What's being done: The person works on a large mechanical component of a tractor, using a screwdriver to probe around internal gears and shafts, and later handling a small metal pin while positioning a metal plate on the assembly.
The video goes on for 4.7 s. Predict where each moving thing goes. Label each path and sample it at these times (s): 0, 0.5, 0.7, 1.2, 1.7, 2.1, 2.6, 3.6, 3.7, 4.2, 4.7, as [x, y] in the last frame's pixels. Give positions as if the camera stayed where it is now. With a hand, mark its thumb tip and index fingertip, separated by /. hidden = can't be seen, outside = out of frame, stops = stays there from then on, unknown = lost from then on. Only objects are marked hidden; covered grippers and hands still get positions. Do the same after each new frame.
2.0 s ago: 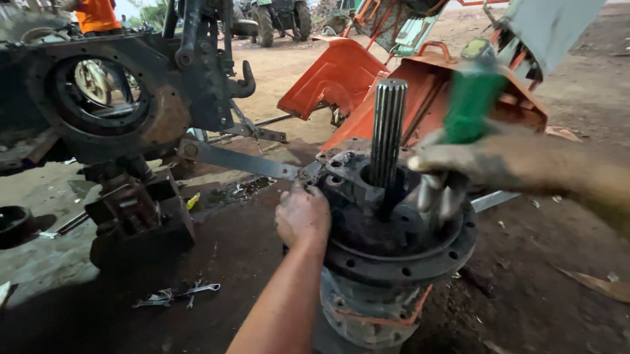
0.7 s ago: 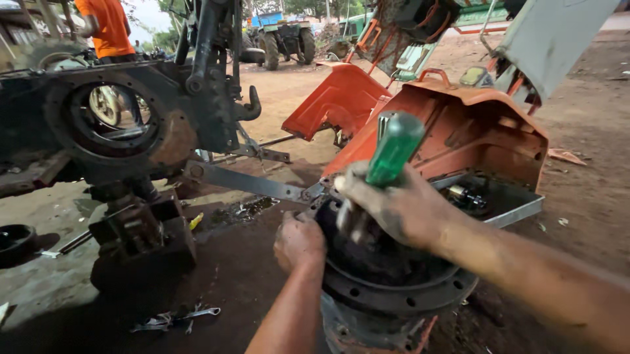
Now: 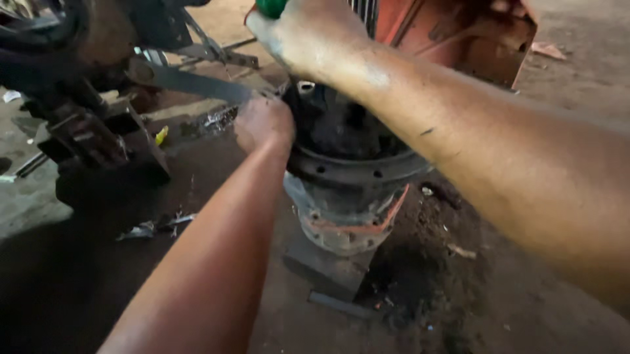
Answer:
green-handled screwdriver: [273, 12] [289, 13] outside outside [332, 1] [331, 4] [337, 110] [433, 80] [422, 76] [417, 48] [311, 87]
left hand: [265, 97]/[266, 109] [261, 96]/[260, 107] [260, 99]/[258, 103] [258, 102]/[252, 106] [256, 101]/[252, 106] [260, 101]/[254, 105] [262, 99]/[253, 102] [259, 98]/[254, 108] [261, 98]/[257, 109] [262, 100]/[254, 104] [265, 101]/[254, 99]
right hand: [245, 25]/[268, 33] [262, 29]/[271, 49] [262, 8]/[273, 39] [293, 2]/[311, 43] [279, 1]/[307, 43] [289, 16]/[315, 48] [310, 122]/[336, 125] [382, 77]/[396, 104] [383, 72]/[395, 91] [362, 63]/[377, 89] [277, 112]/[307, 117]

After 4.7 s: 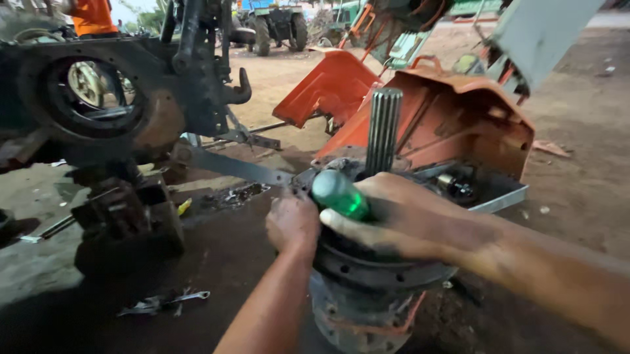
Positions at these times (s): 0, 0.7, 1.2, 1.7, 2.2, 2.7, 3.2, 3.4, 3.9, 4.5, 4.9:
green-handled screwdriver: [354, 206] [371, 151] [358, 197] [389, 186] [470, 89] [404, 179] [406, 182] [406, 185] [401, 186] stops
dark greasy rag: hidden hidden hidden hidden hidden hidden [277, 200] [291, 212] [328, 242] [352, 237] [385, 260]
left hand: [299, 194]/[288, 190] [298, 192]/[289, 192] [297, 191]/[290, 194] [297, 192]/[288, 192] [296, 192]/[287, 189] [302, 188]/[287, 193] [293, 211]/[277, 196] [309, 213]/[304, 197] [337, 231]/[331, 223] [342, 234]/[336, 231] [381, 254]/[372, 244]
right hand: [323, 228]/[347, 230] [334, 173]/[333, 183] [326, 228]/[347, 232] [340, 203]/[352, 216] [429, 85]/[423, 125] [379, 170]/[382, 164] [383, 175]/[382, 172] stops

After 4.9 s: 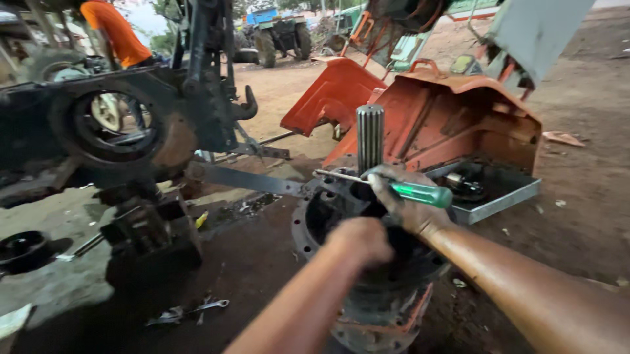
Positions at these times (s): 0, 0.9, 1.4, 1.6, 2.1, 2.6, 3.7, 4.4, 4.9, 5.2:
dark greasy rag: [386, 258] [382, 254] [396, 251] [337, 205] [407, 280] [223, 202] [250, 184] [315, 197] [290, 179] [312, 211]
left hand: [381, 252]/[374, 243] [380, 239]/[378, 234] [393, 240]/[388, 244] [334, 201]/[331, 191] [388, 287]/[385, 261] [238, 224]/[232, 209] [258, 187]/[256, 177] [309, 213]/[306, 204] [283, 187]/[278, 177] [302, 212]/[295, 207]

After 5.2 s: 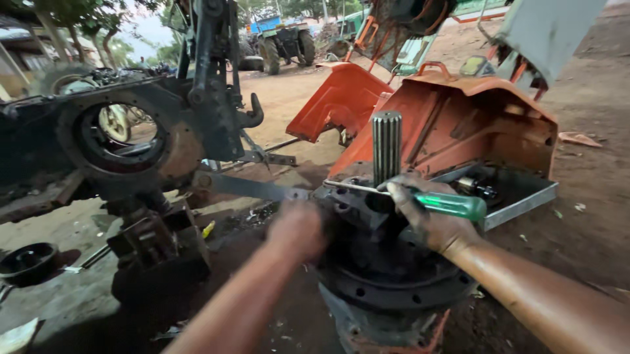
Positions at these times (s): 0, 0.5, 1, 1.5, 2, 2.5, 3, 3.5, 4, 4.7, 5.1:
green-handled screwdriver: [411, 198] [419, 201] [415, 197] [416, 198] [419, 205] [427, 203] [422, 195] [418, 199] [414, 199] [413, 201] [419, 200]
dark greasy rag: [327, 226] [297, 227] [317, 219] [319, 228] [309, 219] [361, 256] [368, 237] [336, 218] [364, 229] [352, 269] [405, 269]
left hand: [316, 228]/[309, 221] [303, 206]/[299, 207] [321, 241]/[321, 229] [323, 229]/[320, 219] [333, 234]/[315, 212] [354, 254]/[348, 244] [366, 246]/[362, 241] [339, 235]/[332, 234] [378, 223]/[373, 214] [374, 264]/[367, 252] [413, 251]/[408, 251]

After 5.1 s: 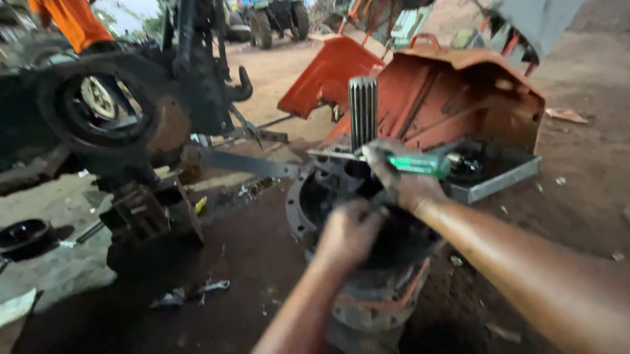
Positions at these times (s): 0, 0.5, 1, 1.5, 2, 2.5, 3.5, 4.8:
green-handled screwdriver: [386, 160] [382, 154] [385, 158] [383, 157] [383, 157] [382, 163] [278, 175] [291, 181]
dark greasy rag: [372, 226] [353, 226] [399, 301] [422, 251] [243, 186] [308, 263] [334, 212] [473, 235]
left hand: [379, 209]/[375, 210] [365, 226]/[355, 222] [397, 282]/[392, 274] [423, 282]/[424, 257] [261, 198]/[255, 178] [290, 224]/[297, 228] [291, 167]/[281, 182] [296, 178]/[289, 187]
right hand: [365, 153]/[365, 155] [361, 151]/[362, 153] [364, 152]/[366, 150] [364, 150]/[365, 152] [363, 150]/[366, 155] [353, 161]/[355, 156] [335, 216]/[332, 198] [492, 238]/[443, 220]

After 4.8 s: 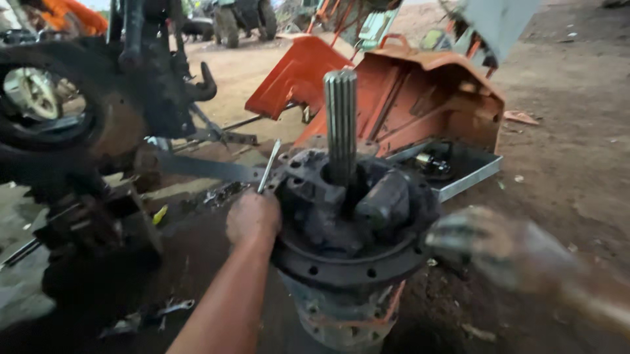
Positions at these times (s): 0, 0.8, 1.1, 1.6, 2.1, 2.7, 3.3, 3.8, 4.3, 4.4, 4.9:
green-handled screwdriver: [261, 192] [256, 221] [257, 222] [252, 220] [254, 223] [253, 229] [252, 235] [253, 237] [253, 241] [253, 242] [252, 231]
dark greasy rag: [453, 251] [420, 184] [420, 192] [418, 193] [328, 128] [291, 156] [296, 193] [337, 165] [330, 177] [346, 159] [358, 168]
left hand: [266, 188]/[259, 198] [266, 205]/[257, 213] [271, 198]/[249, 216] [270, 193]/[249, 212] [267, 199]/[256, 212] [267, 208]/[253, 220] [267, 216]/[249, 226] [268, 216]/[252, 230] [270, 216]/[252, 237] [270, 220]/[250, 239] [266, 208]/[251, 228]
right hand: [471, 254]/[423, 236] [416, 183]/[425, 165] [416, 189]/[432, 174] [420, 192]/[432, 180] [333, 131]/[322, 120] [302, 154]/[276, 154] [323, 177]/[301, 186] [344, 160]/[310, 163] [341, 173]/[325, 171] [342, 159]/[329, 158] [363, 177]/[345, 164]

